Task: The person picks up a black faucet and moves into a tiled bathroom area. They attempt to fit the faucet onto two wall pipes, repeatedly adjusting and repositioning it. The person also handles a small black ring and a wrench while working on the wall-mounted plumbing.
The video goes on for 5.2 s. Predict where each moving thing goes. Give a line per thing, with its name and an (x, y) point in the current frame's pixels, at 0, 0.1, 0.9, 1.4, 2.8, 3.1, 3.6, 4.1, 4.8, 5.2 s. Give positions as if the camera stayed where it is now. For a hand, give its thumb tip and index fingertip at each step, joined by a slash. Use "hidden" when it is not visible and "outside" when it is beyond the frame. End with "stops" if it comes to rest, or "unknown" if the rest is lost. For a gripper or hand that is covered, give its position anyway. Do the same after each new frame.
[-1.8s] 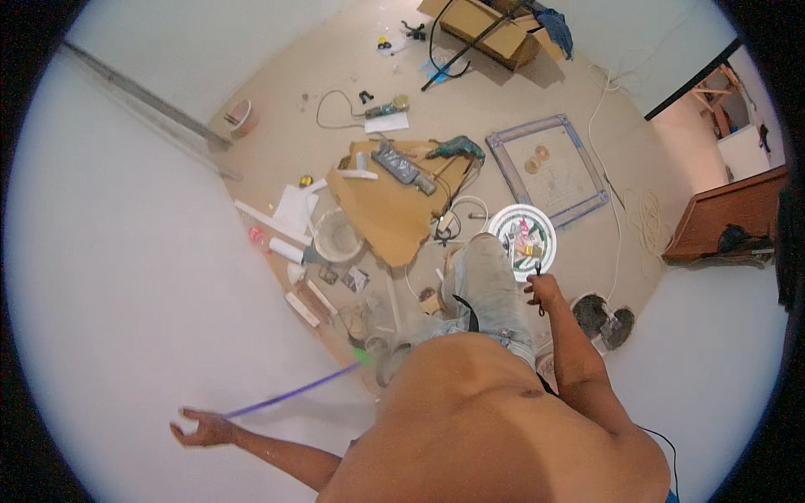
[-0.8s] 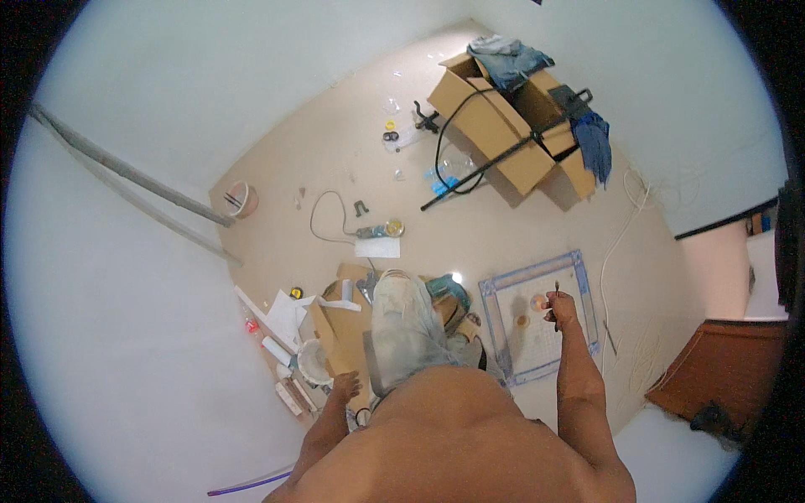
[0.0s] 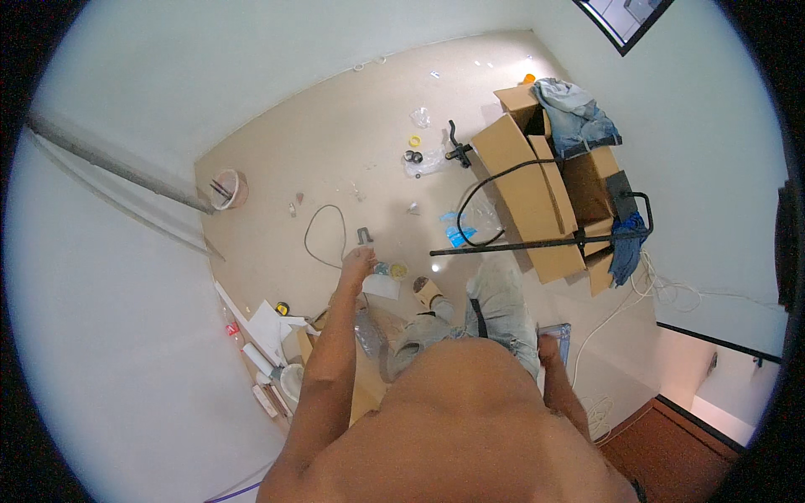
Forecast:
black mixer faucet: (458, 151) (458, 151) (458, 151) (458, 151) (458, 151) (458, 151) (442, 152) (495, 197) (313, 272) (349, 348)
round black flange covers: (413, 157) (413, 157) (413, 157) (412, 161) (406, 178) (405, 176) (389, 161) (334, 130) (455, 125) (497, 208)
metal wrench: (543, 296) (543, 278) hidden hidden hidden hidden hidden hidden hidden hidden
left hand: (371, 253)/(372, 252) (376, 238)/(378, 237) (387, 178)/(383, 191) (411, 171)/(396, 164) (397, 200)/(394, 202) (397, 196)/(393, 198) (378, 177)/(373, 181) (327, 135)/(325, 138) (454, 124)/(455, 127) (504, 214)/(509, 214)
right hand: (530, 345)/(533, 344) (538, 283)/(539, 284) (455, 227)/(460, 221) (433, 200)/(437, 206) (411, 192)/(412, 194) (440, 175)/(441, 177) (440, 161)/(442, 166) (465, 210)/(475, 211) (316, 252)/(310, 250) (353, 329)/(344, 329)

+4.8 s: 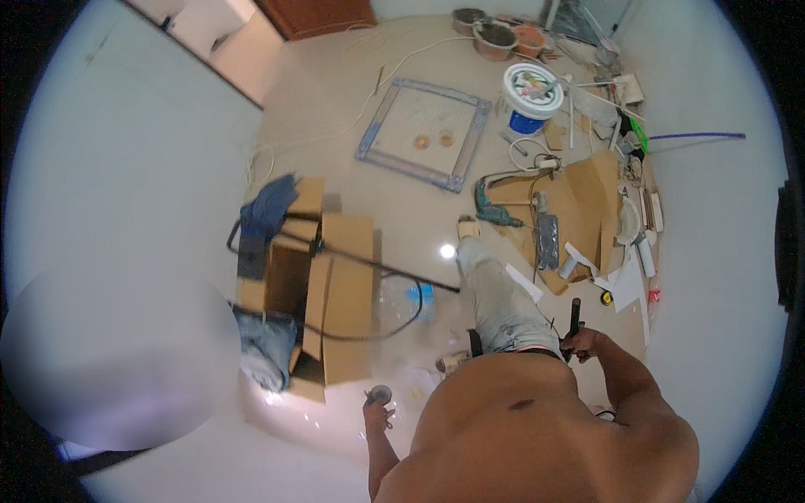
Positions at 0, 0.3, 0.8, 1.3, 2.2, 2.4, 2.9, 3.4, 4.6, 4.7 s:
black mixer faucet: (572, 333) (581, 250) (561, 280) (593, 212) (660, 167) (662, 134) (649, 67) (635, 13) (627, 4) (625, 6)
round black flange covers: (380, 396) (381, 313) (387, 174) (441, 86) (540, 70) (553, 50) (518, 106) outside outside outside
left hand: (382, 398)/(380, 394) (376, 297)/(370, 293) (391, 168)/(388, 170) (445, 82)/(441, 87) (551, 68)/(545, 70) (560, 51)/(554, 52) (530, 97)/(526, 103) outside outside outside
right hand: (560, 348)/(563, 351) (568, 268)/(574, 270) (543, 286)/(547, 292) (577, 212)/(580, 219) (651, 171)/(653, 177) (653, 140)/(655, 145) (643, 74)/(645, 79) (632, 20)/(633, 24) (628, 12)/(627, 14) (627, 14)/(625, 15)

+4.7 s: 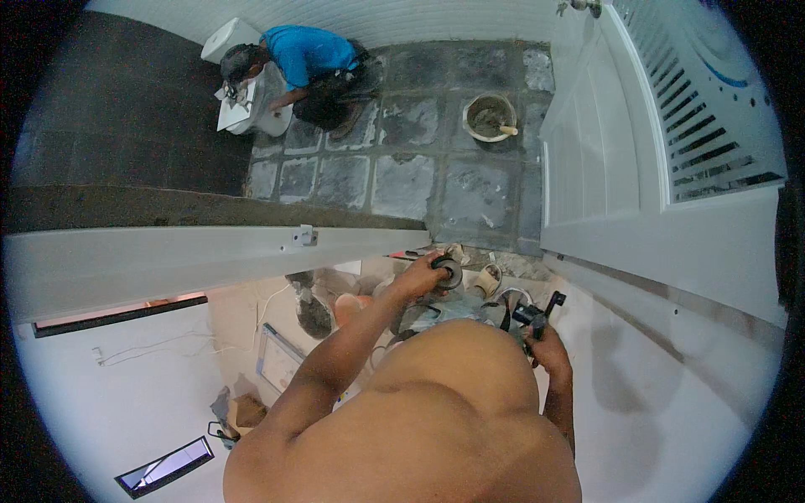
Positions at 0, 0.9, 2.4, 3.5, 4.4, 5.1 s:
black mixer faucet: (535, 318) (539, 243) (524, 110) (353, 40) (359, 36) (405, 25)
round black flange covers: (447, 272) (447, 189) (387, 153) (343, 53) (335, 36) (382, 24)
small black rings: hidden hidden hidden hidden (424, 54) (489, 85)
left hand: (449, 273)/(448, 261) (445, 193)/(442, 192) (388, 149)/(390, 153) (337, 51)/(352, 45) (340, 31)/(351, 37) (386, 18)/(394, 30)
right hand: (523, 336)/(528, 325) (541, 265)/(540, 248) (521, 122)/(522, 119) (350, 24)/(345, 25) (413, 54)/(415, 61) (482, 88)/(484, 90)

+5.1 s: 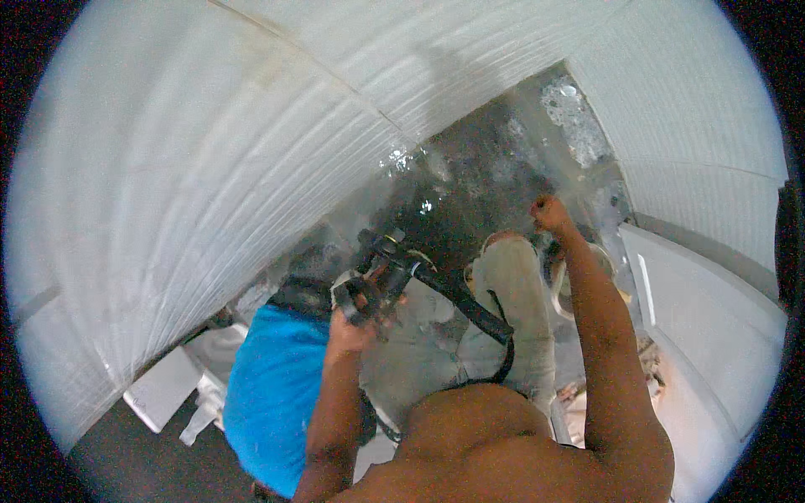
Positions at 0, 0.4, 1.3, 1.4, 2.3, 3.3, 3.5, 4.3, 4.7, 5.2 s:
black mixer faucet: (396, 258) (404, 223) (555, 170) (569, 177) (446, 195) (375, 217) (373, 227) (477, 210) (430, 216) (306, 241)
round black flange covers: (356, 299) (363, 261) (401, 197) (398, 197) (378, 190) (349, 247) (329, 248) (354, 233) hidden hidden
small black rings: (538, 204) (497, 152) (497, 152) hidden hidden hidden hidden hidden hidden hidden
left hand: (356, 289)/(380, 277) (364, 257)/(381, 242) (404, 200)/(396, 195) (400, 209)/(392, 200) (376, 185)/(383, 177) (353, 254)/(347, 236) (329, 256)/(324, 239) (353, 235)/(354, 233) (320, 227)/(320, 225) (296, 262)/(247, 250)
right hand: (529, 211)/(532, 211) (517, 162)/(512, 162) (550, 206)/(556, 194) (563, 212)/(568, 202) (465, 241)/(465, 228) (402, 223)/(397, 210) (398, 234)/(390, 218) (490, 242)/(492, 220) (436, 242)/(438, 231) (343, 254)/(324, 262)

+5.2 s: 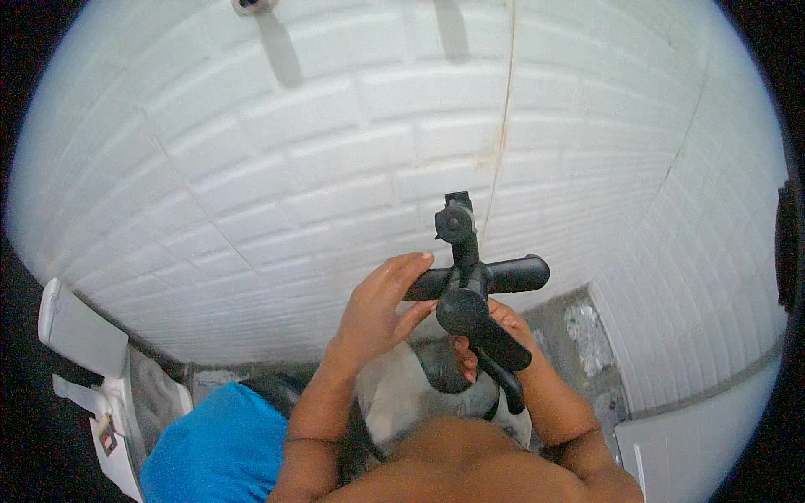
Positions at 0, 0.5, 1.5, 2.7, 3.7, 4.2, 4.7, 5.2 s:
black mixer faucet: (468, 283) (436, 98) outside outside (375, 42) (329, 32) (340, 19) (394, 6)
left hand: (433, 305)/(429, 255) (372, 150)/(348, 81) (299, 15)/outside (278, 42)/(257, 14) (276, 95)/(268, 64) (254, 86)/(231, 55) (250, 71)/(227, 43) (276, 61)/(262, 30)
right hand: (487, 308)/(456, 317) (506, 161)/(534, 124) outside (469, 14)/outside (457, 46)/outside (423, 46)/(416, 1) (445, 36)/outside (478, 28)/(477, 4)

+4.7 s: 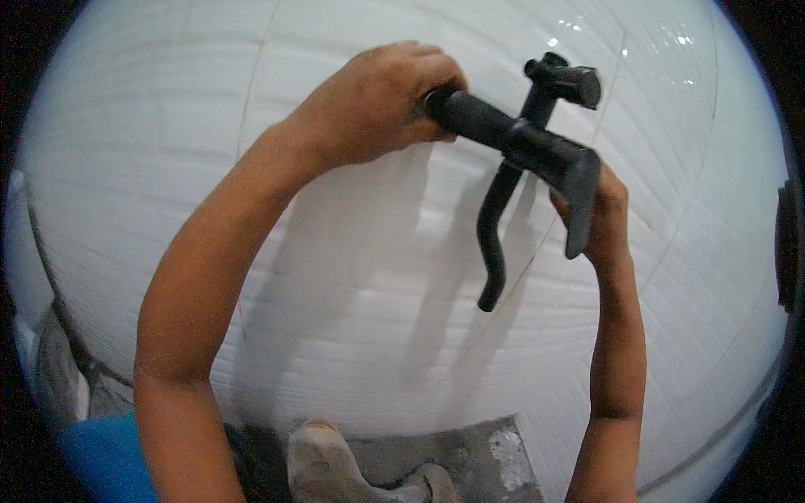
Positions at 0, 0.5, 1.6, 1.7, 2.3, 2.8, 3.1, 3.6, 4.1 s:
black mixer faucet: (522, 141) (545, 151) (262, 340) (260, 332) (164, 269) (180, 300) (210, 324) (246, 333) (258, 331)
metal wrench: hidden hidden hidden hidden hidden hidden (382, 442) (535, 234) (523, 191)
left hand: (443, 128)/(453, 94) (460, 135)/(471, 106) (281, 291)/(267, 297) (281, 287)/(268, 291) (210, 252)/(205, 260) (222, 274)/(214, 278) (228, 285)/(220, 287) (209, 297)/(219, 287) (249, 299)/(240, 288)
right hand: (558, 186)/(564, 153) (566, 185)/(573, 168) (499, 426)/(497, 431) (499, 437)/(496, 444) (396, 456)/(397, 456) (349, 468)/(351, 468) (383, 442)/(381, 443) (538, 244)/(535, 250) (525, 192)/(521, 199)

